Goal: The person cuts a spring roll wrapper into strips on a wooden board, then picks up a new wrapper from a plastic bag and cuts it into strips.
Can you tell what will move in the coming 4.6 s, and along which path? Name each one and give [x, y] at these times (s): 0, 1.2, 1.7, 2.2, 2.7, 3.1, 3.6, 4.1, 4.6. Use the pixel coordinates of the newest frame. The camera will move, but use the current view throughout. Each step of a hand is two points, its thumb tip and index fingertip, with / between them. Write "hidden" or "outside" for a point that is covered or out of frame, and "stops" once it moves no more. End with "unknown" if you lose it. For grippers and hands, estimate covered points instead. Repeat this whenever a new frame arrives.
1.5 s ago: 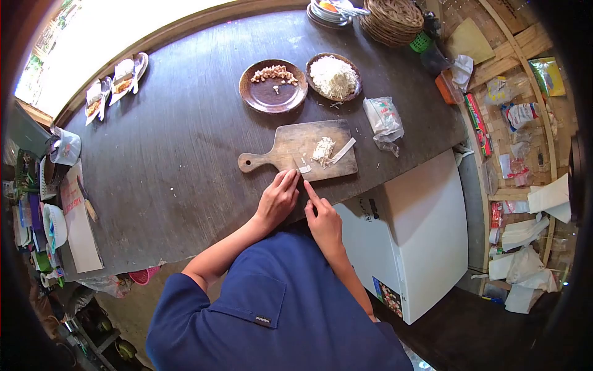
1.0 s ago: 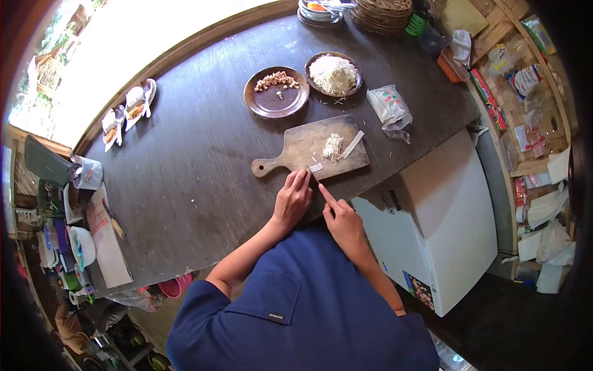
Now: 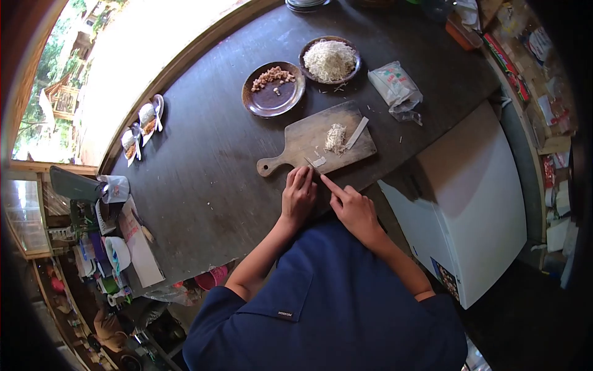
small kitchen knife: [318, 172] [327, 168] [336, 171] [327, 167] [331, 171] [328, 169] [327, 169] [319, 163] [323, 168]
right hand: [331, 196]/[321, 173] [344, 186]/[334, 169] [352, 196]/[343, 177] [344, 189]/[333, 171] [345, 193]/[337, 175] [341, 191]/[333, 173] [340, 190]/[332, 174] [333, 184]/[325, 166] [336, 189]/[329, 171]

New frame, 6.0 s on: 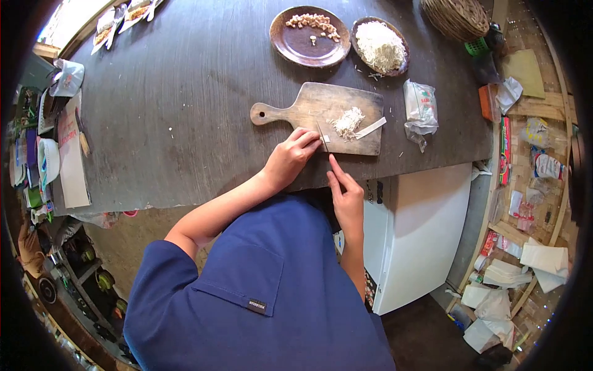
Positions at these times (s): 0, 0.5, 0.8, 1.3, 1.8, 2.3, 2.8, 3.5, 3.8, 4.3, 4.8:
small kitchen knife: [326, 147] [327, 156] [325, 149] [325, 152] [323, 143] [323, 139] [322, 144] [322, 138] [322, 143] [321, 142] [323, 162]
right hand: [328, 175]/[332, 155] [325, 182]/[330, 162] [324, 177]/[330, 159] [325, 178]/[331, 160] [321, 169]/[328, 150] [320, 164]/[328, 146] [320, 172]/[327, 153] [318, 163]/[325, 145] [318, 170]/[326, 151] [317, 167]/[324, 149] [320, 187]/[327, 169]

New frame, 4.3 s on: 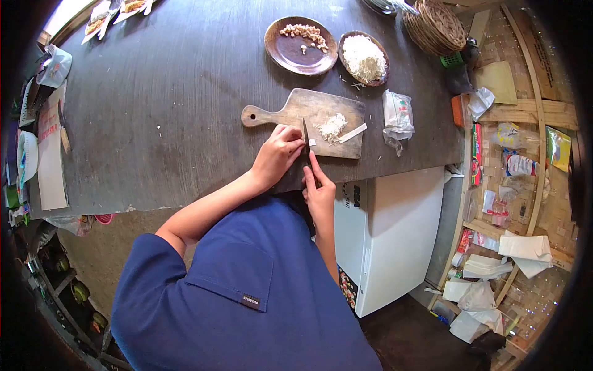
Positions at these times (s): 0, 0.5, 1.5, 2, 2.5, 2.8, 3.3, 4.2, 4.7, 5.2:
small kitchen knife: [308, 145] [310, 164] [318, 157] [322, 163] [320, 171] [312, 174] [310, 173] [325, 159] [320, 165] [319, 159]
short folded wrapper strip: [310, 142] [310, 142] [310, 139] [340, 125] hidden hidden hidden hidden hidden hidden
long folded wrapper strip: [353, 133] [353, 133] [353, 133] [353, 133] [364, 135] [371, 137] [382, 139] [312, 139] [307, 140] [296, 140]
left hand: [301, 149]/[303, 143] [301, 149]/[303, 143] [301, 145]/[308, 136] [342, 131]/[343, 121] [358, 136]/[355, 127] [360, 138]/[358, 134] [374, 143]/[375, 138] [309, 146]/[312, 140] [302, 153]/[312, 143] [299, 160]/[313, 140]
right hand: [304, 169]/[310, 152] [307, 187]/[314, 171] [313, 181]/[320, 163] [319, 183]/[323, 167] [313, 194]/[319, 178] [308, 192]/[313, 176] [308, 190]/[312, 174] [321, 184]/[325, 167] [316, 189]/[323, 169] [313, 185]/[320, 165]

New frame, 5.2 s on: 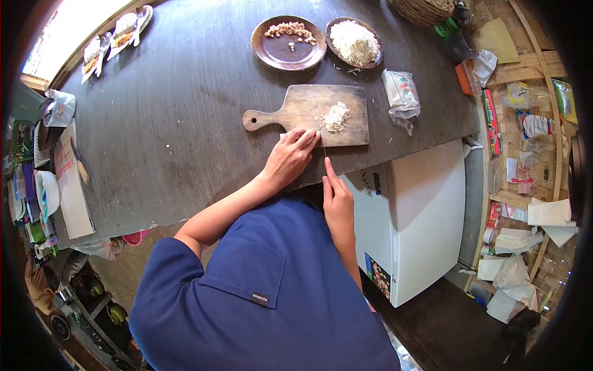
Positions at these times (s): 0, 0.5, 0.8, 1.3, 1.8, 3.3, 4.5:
small kitchen knife: [325, 151] [324, 153] [325, 145] [324, 152] [324, 153] [320, 140] [319, 141]
right hand: [324, 178]/[327, 157] [323, 181]/[326, 161] [322, 171]/[326, 150] [324, 178]/[327, 158] [323, 179]/[327, 159] [322, 165]/[324, 145] [320, 166]/[323, 146]

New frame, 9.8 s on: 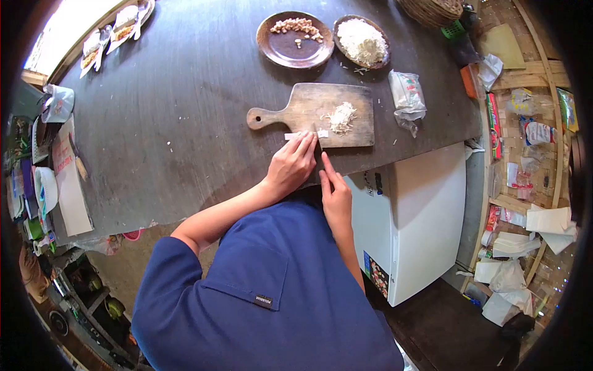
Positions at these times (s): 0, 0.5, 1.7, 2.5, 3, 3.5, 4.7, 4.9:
small kitchen knife: [321, 147] [322, 154] [320, 150] [320, 153] [321, 153] [318, 147] [336, 149] [335, 152]
long folded wrapper strip: [306, 134] [306, 135] [306, 135] [307, 135] [307, 135] [307, 134] [317, 133] [320, 138]
left hand: [311, 158]/[314, 135] [310, 159]/[315, 134] [309, 157]/[312, 134] [308, 158]/[311, 135] [308, 159]/[311, 137] [307, 157]/[312, 137] [308, 142]/[317, 132] [307, 149]/[318, 139]
right hand: [322, 173]/[325, 153] [323, 180]/[326, 160] [321, 177]/[324, 157] [321, 179]/[325, 159] [322, 181]/[326, 161] [320, 174]/[324, 154] [336, 173]/[339, 155] [335, 176]/[338, 159]

